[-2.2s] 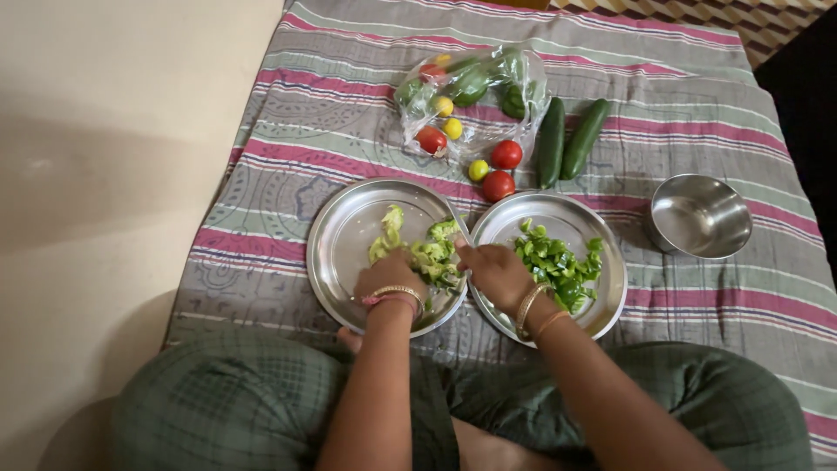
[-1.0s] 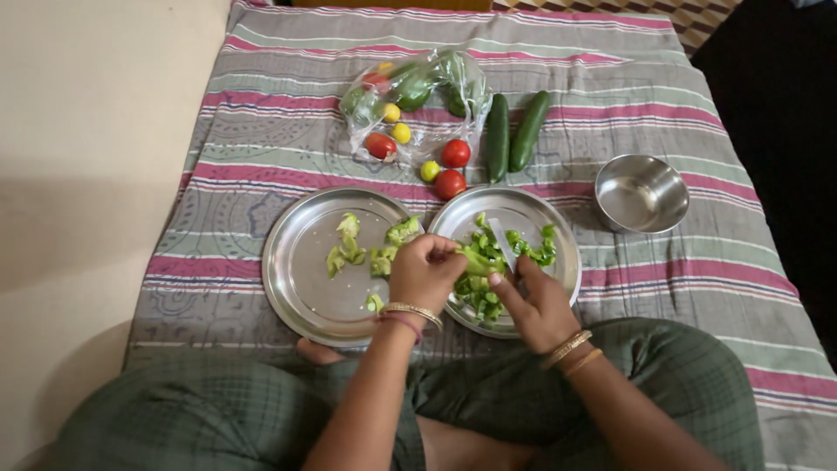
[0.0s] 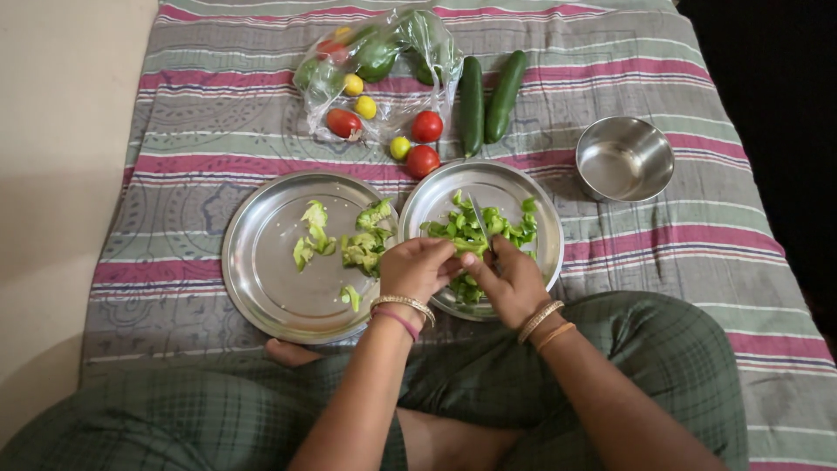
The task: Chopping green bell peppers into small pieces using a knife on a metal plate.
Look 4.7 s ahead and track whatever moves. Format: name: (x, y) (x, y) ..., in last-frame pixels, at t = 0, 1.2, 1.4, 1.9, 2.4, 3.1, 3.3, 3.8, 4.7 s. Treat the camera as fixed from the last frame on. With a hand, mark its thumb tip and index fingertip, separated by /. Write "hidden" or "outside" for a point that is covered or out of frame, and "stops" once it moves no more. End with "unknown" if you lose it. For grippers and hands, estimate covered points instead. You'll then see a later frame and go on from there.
small kitchen knife: (483, 229) hidden hidden (467, 235) (464, 242) (460, 251) (471, 245) (466, 241) (460, 241)
small green pepper chunk: hidden hidden hidden hidden hidden (444, 267) (451, 263) (445, 246) (447, 252)
left hand: (448, 243)/(448, 244) (449, 249)/(464, 248) (448, 248)/(456, 240) (454, 249)/(462, 251) (447, 249)/(444, 229) (442, 277)/(441, 259) (444, 255)/(424, 236) (444, 251)/(440, 243) (449, 253)/(452, 241)
right hand: (467, 257)/(491, 268) (470, 260)/(460, 271) (472, 253)/(472, 286) (466, 255)/(479, 270) (509, 221)/(503, 262) (456, 275)/(471, 270) (464, 280)/(467, 272) (458, 262)/(483, 266) (457, 266)/(482, 269)

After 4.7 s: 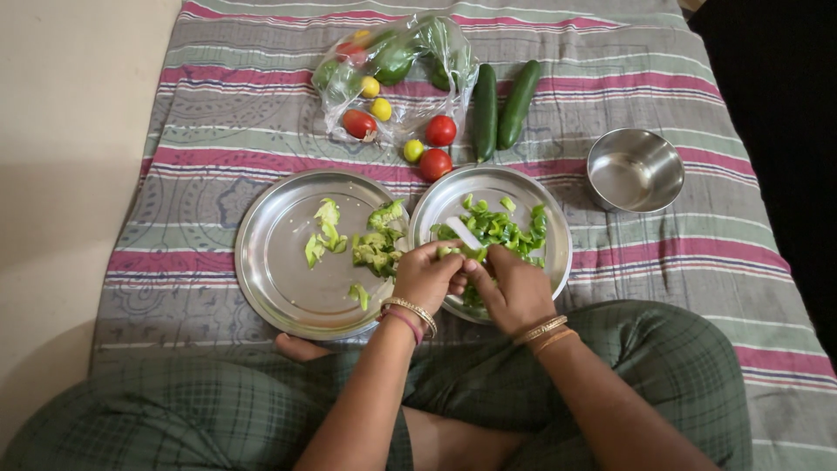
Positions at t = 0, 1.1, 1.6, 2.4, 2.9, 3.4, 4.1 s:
small kitchen knife: (472, 242) hidden (473, 232) (478, 235) (481, 237) (470, 244) (377, 234)
left hand: (459, 254)/(462, 242) (463, 253)/(455, 245) (460, 251)/(462, 253) (469, 250)/(469, 240) (463, 255)/(454, 225) (460, 255)/(454, 224) (364, 240)/(315, 182)
right hand: (469, 266)/(492, 271) (489, 249)/(483, 283) (474, 258)/(486, 273) (485, 249)/(480, 268) (474, 253)/(496, 267) (469, 256)/(491, 268) (378, 244)/(401, 262)

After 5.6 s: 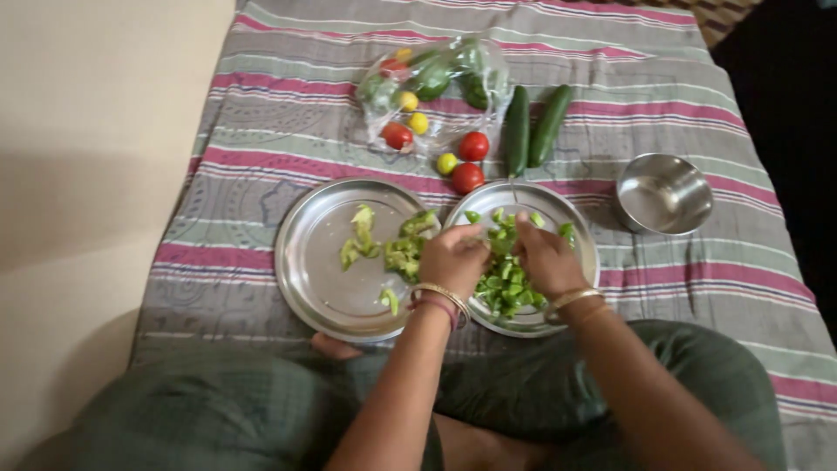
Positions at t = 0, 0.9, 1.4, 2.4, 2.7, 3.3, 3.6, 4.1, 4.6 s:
small kitchen knife: (515, 209) (551, 222) (513, 202) (423, 33) (424, 43) (407, 123) (398, 168) (380, 249) hidden
green bell pepper: (429, 80) (429, 80) (429, 80) (441, 50) (438, 83) (402, 235) (379, 247) (385, 281) (379, 286)
clear plastic vegetable bag: (434, 96) (434, 96) (434, 96) (464, 48) (454, 41) (413, 103) stops
left hand: (484, 244)/(480, 231) (504, 258)/(512, 228) (483, 206)/(489, 187) (443, 87)/(441, 57) (436, 99)/(431, 65) (385, 219)/(389, 225) (384, 241)/(348, 219) (369, 251)/(373, 248) (365, 256)/(367, 267)
right hand: (522, 219)/(519, 258) (542, 256)/(555, 234) (518, 229)/(528, 216) (447, 58)/(447, 17) (437, 102)/(460, 22) (392, 278)/(405, 217) (421, 202)/(427, 226) (376, 326)/(397, 250) (360, 330)/(403, 289)

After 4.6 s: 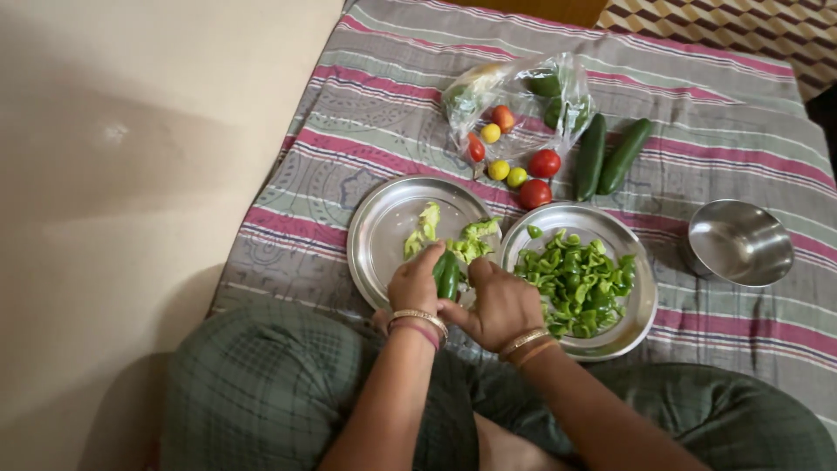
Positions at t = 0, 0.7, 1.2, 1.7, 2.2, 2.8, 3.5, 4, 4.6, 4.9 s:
green bell pepper: (443, 275) (444, 258) (436, 254) (454, 259) (442, 250) (453, 260) (433, 239) (425, 231) (481, 256) (478, 251)
left hand: (439, 243)/(435, 255) (443, 228)/(414, 240) (452, 230)/(413, 244) (437, 223)/(422, 245) (448, 226)/(410, 244) (431, 230)/(434, 254) (447, 236)/(424, 233) (396, 215)/(411, 217) (466, 236)/(476, 255) (458, 234)/(469, 245)
right hand: (434, 308)/(474, 278) (467, 266)/(468, 288) (457, 280)/(459, 301) (474, 276)/(478, 296) (461, 264)/(468, 294) (450, 278)/(461, 307) (450, 302)/(470, 312) (475, 270)/(500, 289) (469, 286)/(507, 246) (463, 280)/(496, 259)

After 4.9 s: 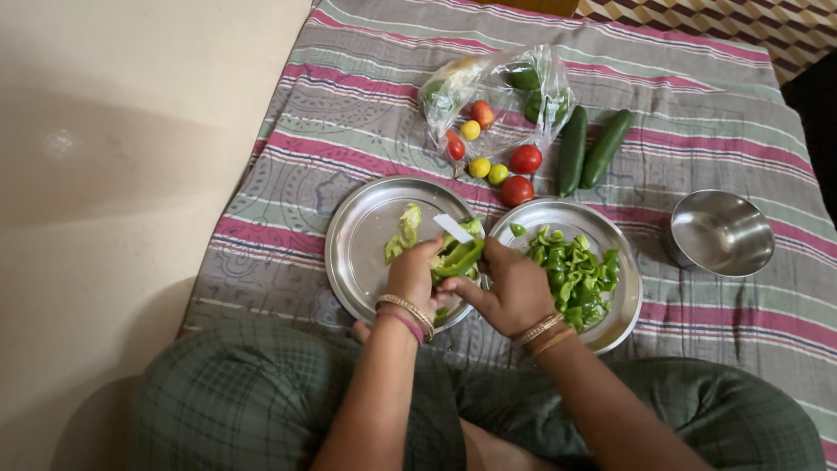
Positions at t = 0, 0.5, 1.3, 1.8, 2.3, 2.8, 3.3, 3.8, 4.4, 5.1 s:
small kitchen knife: (462, 235) (445, 248) (464, 257) (518, 239) (555, 267) (542, 260) (528, 254) (479, 257) (488, 212) (531, 232)
green bell pepper: (459, 258) (453, 238) (446, 260) (462, 268) (530, 297) (541, 291) (475, 265) (459, 269) (454, 246) (491, 268)
left hand: (440, 238)/(452, 249) (423, 231)/(437, 225) (448, 240)/(446, 226) (457, 244)/(448, 238) (537, 269)/(540, 264) (540, 270)/(547, 264) (476, 238)/(479, 234) (474, 247)/(484, 229) (464, 217)/(468, 206) (499, 241)/(500, 239)
right hand: (445, 288)/(479, 264) (460, 265)/(457, 281) (470, 266)/(483, 308) (489, 257)/(495, 271) (551, 295)/(572, 300) (576, 282)/(568, 302) (547, 267)/(558, 273) (493, 255)/(492, 282) (485, 230)/(493, 248) (516, 255)/(519, 264)

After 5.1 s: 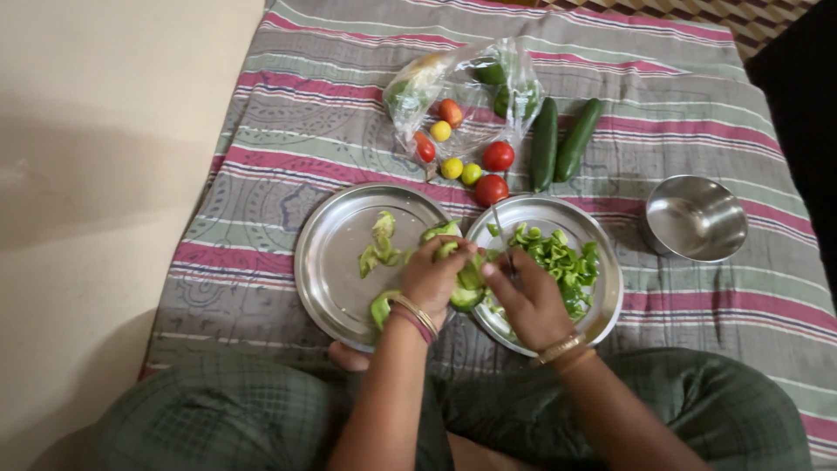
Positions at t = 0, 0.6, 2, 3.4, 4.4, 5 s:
small kitchen knife: (504, 239) hidden hidden (541, 245) hidden hidden
green bell pepper: (466, 277) (512, 275) (551, 248) (543, 262) (542, 261) hidden
left hand: (472, 249)/(473, 247) (513, 273)/(501, 267) (538, 225)/(542, 224) (530, 254)/(531, 263) (537, 252)/(532, 259) (544, 251)/(536, 270)
right hand: (489, 265)/(494, 273) (520, 290)/(529, 296) (559, 268)/(540, 289) (543, 271)/(548, 288) (555, 258)/(544, 287) (552, 260)/(526, 281)

